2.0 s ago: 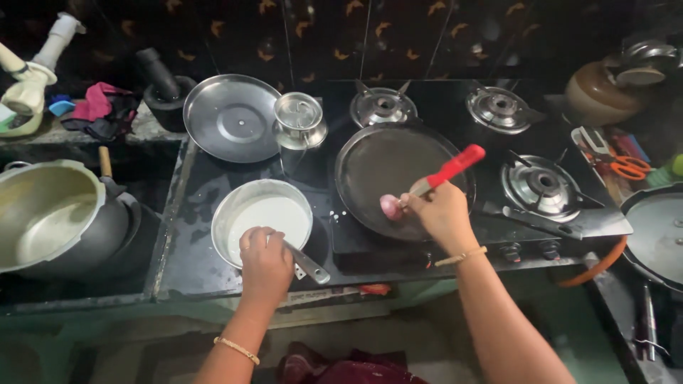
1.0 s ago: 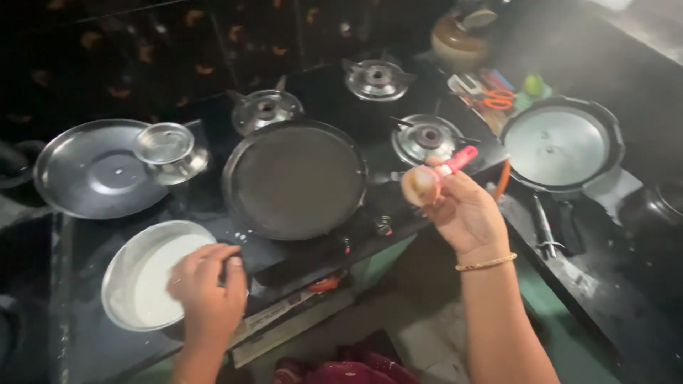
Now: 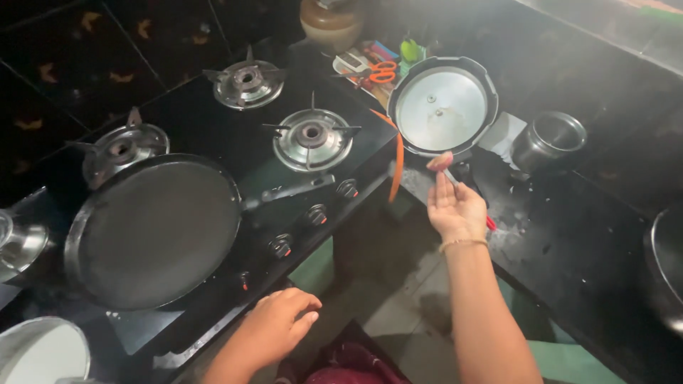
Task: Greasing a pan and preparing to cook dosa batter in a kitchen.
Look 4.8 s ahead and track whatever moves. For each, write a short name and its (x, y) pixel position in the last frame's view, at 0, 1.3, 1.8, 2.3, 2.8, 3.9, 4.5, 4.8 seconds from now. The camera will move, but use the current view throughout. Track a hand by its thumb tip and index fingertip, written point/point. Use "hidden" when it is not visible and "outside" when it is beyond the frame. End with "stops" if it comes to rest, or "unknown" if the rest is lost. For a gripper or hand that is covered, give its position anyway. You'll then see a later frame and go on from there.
red-handled knife with onion half on its tip: (461, 190) (444, 177) stops
left hand: (313, 317)/(316, 305) (287, 348)/(286, 327) outside/(242, 382) outside outside outside outside outside
right hand: (461, 184)/(454, 176) (417, 191)/(413, 190) (400, 253)/(396, 251) (417, 321)/(415, 319) (532, 371)/(529, 369) outside outside outside

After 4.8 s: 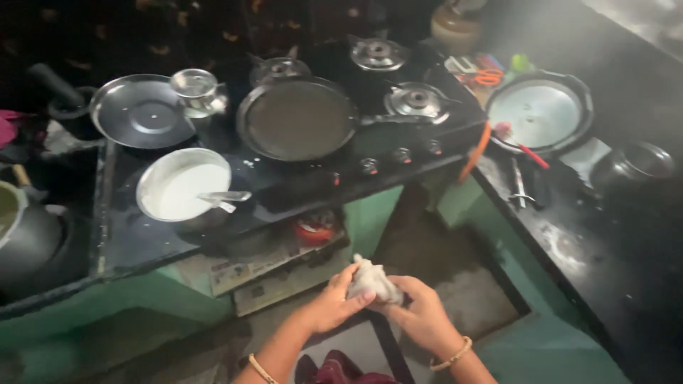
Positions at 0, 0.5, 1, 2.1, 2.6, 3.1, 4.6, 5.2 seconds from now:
beige cleaning cloth: (372, 283) (181, 271) (84, 272) (160, 245) (233, 177) (271, 151) (240, 144) (253, 142)
steel pot of white batter: (184, 185) (184, 185) (182, 195) (148, 177) stops
left hand: (370, 297)/(359, 265) (256, 271)/(259, 265) (176, 279)/(182, 271) (205, 274)/(207, 266) (246, 210)/(241, 209) (244, 166)/(232, 182) (242, 165)/(237, 179) (243, 165)/(238, 179)
right hand: (387, 305)/(388, 282) (276, 267)/(275, 254) (228, 216)/(227, 218) (217, 235)/(215, 234) (379, 135)/(384, 114) (381, 141)/(390, 130) (397, 143)/(392, 137) (393, 158)/(399, 145)

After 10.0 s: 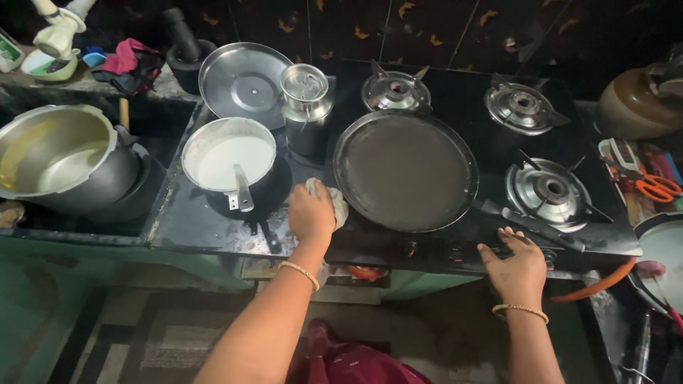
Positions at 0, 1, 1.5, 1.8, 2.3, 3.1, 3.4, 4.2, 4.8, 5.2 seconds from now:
beige cleaning cloth: (331, 209) (333, 208) (332, 209) (300, 244) (230, 254) (222, 251) (213, 258) (187, 252) (199, 209) (199, 209)
steel pot of white batter: (228, 156) (228, 156) (228, 156) (228, 156) (228, 156) (222, 155) (233, 171) (259, 187) stops
steel ladle: (242, 187) (242, 187) (242, 187) (242, 187) (242, 187) (237, 189) (246, 190) (285, 195) (286, 198) (280, 200)
left hand: (320, 181)/(310, 193) (319, 181)/(308, 191) (318, 181)/(307, 191) (283, 205)/(280, 206) (207, 208)/(218, 217) (225, 200)/(241, 208) (231, 220)/(240, 231) (211, 209)/(209, 221) (208, 200)/(184, 181) (224, 214)/(201, 187)
right hand: (482, 247)/(501, 231) (483, 246)/(501, 232) (483, 246)/(501, 231) (481, 250)/(497, 229) (384, 270)/(385, 265) (240, 184)/(235, 196) (241, 198)/(239, 205) (295, 216)/(297, 219) (296, 218)/(297, 218) (288, 218)/(294, 222)

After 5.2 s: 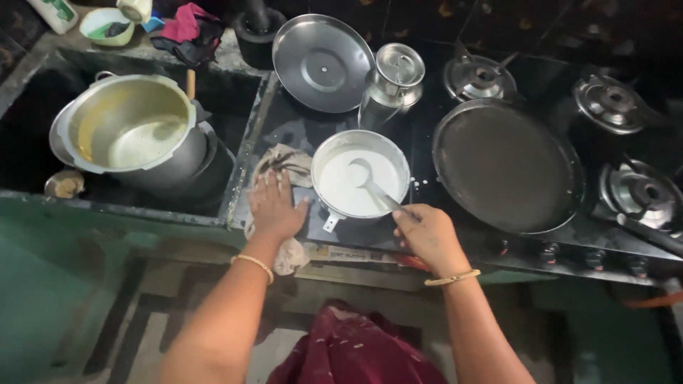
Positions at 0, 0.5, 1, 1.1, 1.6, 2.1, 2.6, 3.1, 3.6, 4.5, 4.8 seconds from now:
steel ladle: (379, 192) (380, 194) (377, 191) (371, 198) (385, 198) (398, 195) (365, 207) (389, 195) (377, 203) stops
left hand: (307, 200)/(282, 171) (315, 202)/(281, 167) (309, 195)/(283, 165) (308, 195)/(283, 165) (317, 200)/(282, 164) (316, 198)/(283, 164) (316, 199)/(283, 164) (315, 199)/(281, 164) (317, 201)/(282, 164) (320, 211)/(284, 165) (320, 212)/(285, 166)
right hand: (397, 213)/(397, 216) (404, 216)/(400, 218) (390, 212)/(391, 213) (383, 216)/(384, 219) (399, 225)/(396, 218) (403, 225)/(406, 213) (377, 224)/(373, 227) (405, 224)/(403, 219) (397, 226)/(392, 223) (459, 189)/(486, 173) (480, 148)/(531, 119)

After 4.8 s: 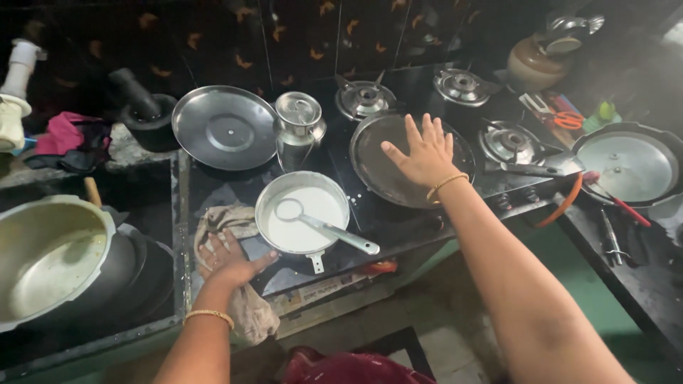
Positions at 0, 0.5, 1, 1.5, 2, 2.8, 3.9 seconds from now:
right hand: (384, 147)/(409, 113) (378, 150)/(399, 123) (374, 150)/(393, 123) (341, 227)/(358, 234) (351, 226)/(356, 232) (349, 225)/(348, 235) (378, 216)/(376, 240)

